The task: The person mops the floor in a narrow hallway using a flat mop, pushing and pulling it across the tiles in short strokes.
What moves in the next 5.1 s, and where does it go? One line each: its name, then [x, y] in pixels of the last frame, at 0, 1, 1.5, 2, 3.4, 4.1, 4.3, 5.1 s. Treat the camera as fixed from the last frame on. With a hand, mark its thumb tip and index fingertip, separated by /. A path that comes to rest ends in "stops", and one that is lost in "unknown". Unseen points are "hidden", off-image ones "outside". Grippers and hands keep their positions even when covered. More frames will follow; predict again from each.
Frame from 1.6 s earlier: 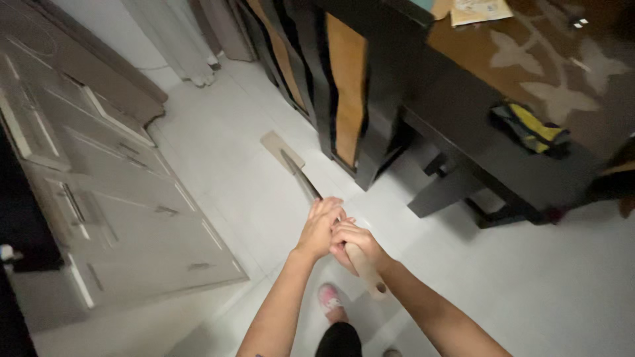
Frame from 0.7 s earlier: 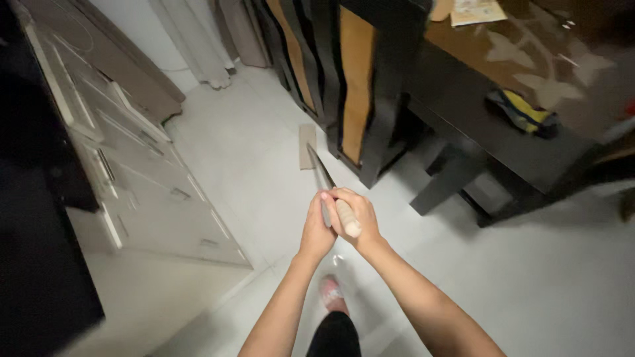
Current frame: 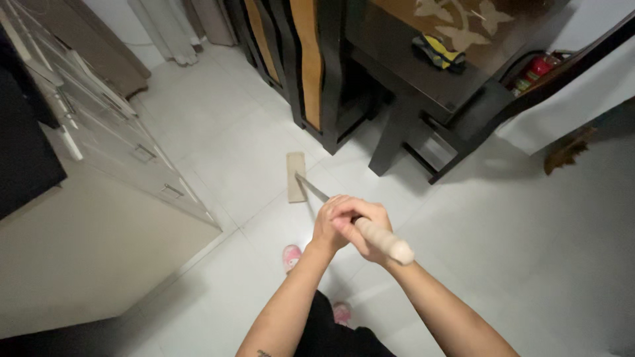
beige flat mop: [323, 197] [263, 131] [246, 132] [241, 182] [184, 134] [222, 203] [227, 212] [191, 162]
left hand: [362, 216]/[360, 210] [300, 158]/[295, 161] [274, 164]/[273, 158] [281, 198]/[277, 206] [216, 157]/[212, 152] [267, 219]/[256, 225] [282, 220]/[267, 229] [252, 167]/[230, 179]
right hand: [342, 218]/[344, 221] [289, 149]/[288, 162] [247, 155]/[247, 159] [250, 217]/[269, 224] [186, 153]/[192, 162] [229, 243]/[242, 244] [236, 254]/[243, 249] [219, 161]/[235, 177]

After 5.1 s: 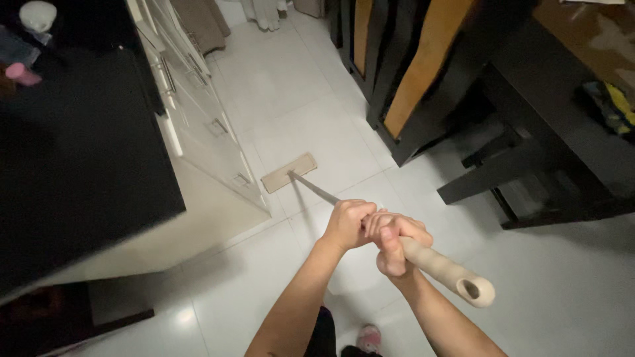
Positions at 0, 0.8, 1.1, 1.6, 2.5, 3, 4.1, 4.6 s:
beige flat mop: [330, 199] [259, 166] [265, 207] [324, 350] [273, 340] outside outside outside
left hand: [385, 214]/[359, 222] [288, 191]/[283, 190] [293, 231]/[289, 223] [360, 355]/outside outside outside outside outside
right hand: [387, 227]/[393, 244] [268, 203]/[272, 212] [268, 251]/[269, 261] outside outside outside outside outside

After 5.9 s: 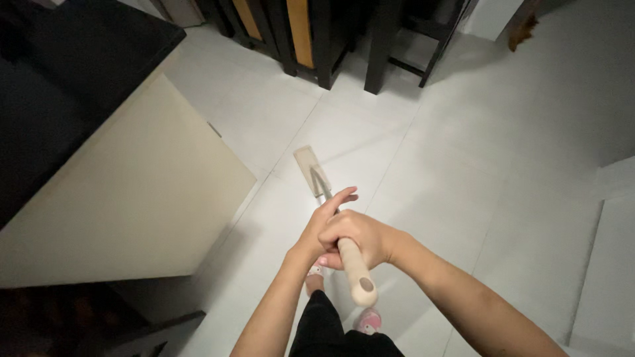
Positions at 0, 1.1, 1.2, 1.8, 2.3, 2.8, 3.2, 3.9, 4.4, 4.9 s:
beige flat mop: [323, 198] [284, 142] [273, 134] [284, 112] [336, 166] [363, 236] [363, 224] [265, 164] [235, 180] [293, 161]
left hand: [348, 218]/[355, 190] [298, 172]/[301, 165] [291, 170]/[289, 153] [280, 180]/[275, 162] [340, 210]/[335, 184] [388, 273]/[391, 244] [379, 264]/[380, 231] [230, 228]/[233, 208] [207, 236]/[204, 196] [244, 183]/[246, 175]
right hand: [327, 264]/[346, 252] [262, 219]/[282, 210] [256, 204]/[272, 201] [274, 138]/[284, 144] [336, 182]/[345, 186] [367, 289]/[383, 290] [383, 252]/[394, 272] [263, 188]/[267, 184] [226, 209]/[225, 206] [273, 201]/[279, 197]

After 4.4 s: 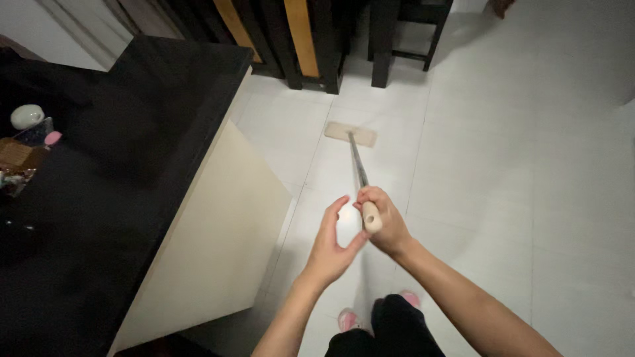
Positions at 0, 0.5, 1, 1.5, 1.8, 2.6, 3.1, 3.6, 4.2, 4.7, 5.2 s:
beige flat mop: [362, 177] [373, 154] [377, 103] [386, 45] [388, 41] [371, 56] [371, 105] [363, 172] [376, 120] [390, 76] [392, 111]
left hand: [368, 233]/[346, 197] [413, 167]/[409, 160] [410, 98]/[402, 94] [423, 50]/[417, 46] [423, 52]/[417, 46] [399, 90]/[403, 87] [387, 149]/[392, 142] [379, 235]/[382, 232] [401, 167]/[395, 163] [412, 121]/[407, 109] [407, 151]/[401, 141]
right hand: [359, 207]/[360, 204] [366, 197]/[368, 192] [376, 146]/[376, 142] [384, 83]/[378, 81] [395, 68]/[392, 77] [361, 96]/[374, 93] [346, 149]/[366, 150] [339, 215]/[350, 212] [361, 152]/[374, 161] [376, 102]/[385, 106] [370, 136]/[381, 140]

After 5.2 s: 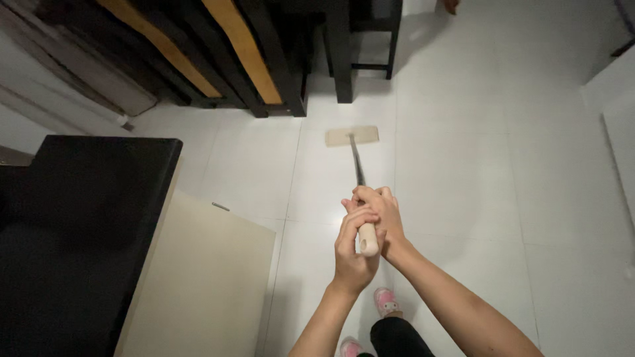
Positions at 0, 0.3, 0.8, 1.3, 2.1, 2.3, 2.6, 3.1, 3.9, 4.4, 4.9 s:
beige flat mop: [360, 178] [364, 243] [371, 248] [397, 177] [415, 173] [437, 195] [467, 220] [474, 161] [467, 89] [497, 114] [508, 132]
left hand: [383, 230]/[375, 219] [391, 305]/[379, 310] [416, 320]/[393, 329] [451, 245]/[421, 251] [461, 224]/[448, 233] [491, 250]/[476, 260] [532, 283]/[510, 293] [541, 199]/[523, 210] [514, 119]/[503, 118] [545, 140]/[530, 146] [576, 164]/[550, 181]
right hand: [343, 204]/[355, 204] [340, 274]/[355, 276] [347, 268]/[376, 278] [383, 200]/[400, 212] [395, 209]/[419, 211] [409, 232]/[441, 233] [427, 253]/[465, 256] [442, 200]/[468, 201] [448, 121]/[459, 129] [480, 159]/[478, 147] [471, 175]/[494, 181]

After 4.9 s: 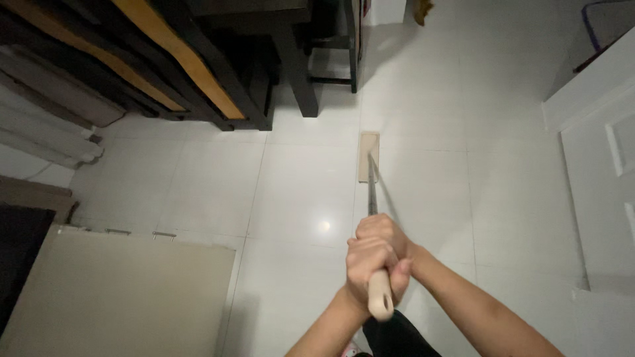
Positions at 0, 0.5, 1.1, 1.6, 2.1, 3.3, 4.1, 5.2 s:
beige flat mop: [373, 206] [372, 165] [373, 156] [430, 253] [403, 260] [423, 162] [476, 326] [504, 184]
left hand: [407, 258]/[388, 271] [411, 224]/[395, 198] [398, 214]/[390, 197] [502, 344]/[485, 322] [424, 318]/[406, 320] [433, 196]/[428, 197] outside [547, 264]/[527, 264]
right hand: [349, 242]/[371, 249] [369, 195]/[378, 204] [363, 192]/[369, 193] [451, 305]/[424, 268] [373, 291]/[385, 284] [395, 207]/[407, 200] [436, 339]/[438, 327] [557, 264]/[516, 213]

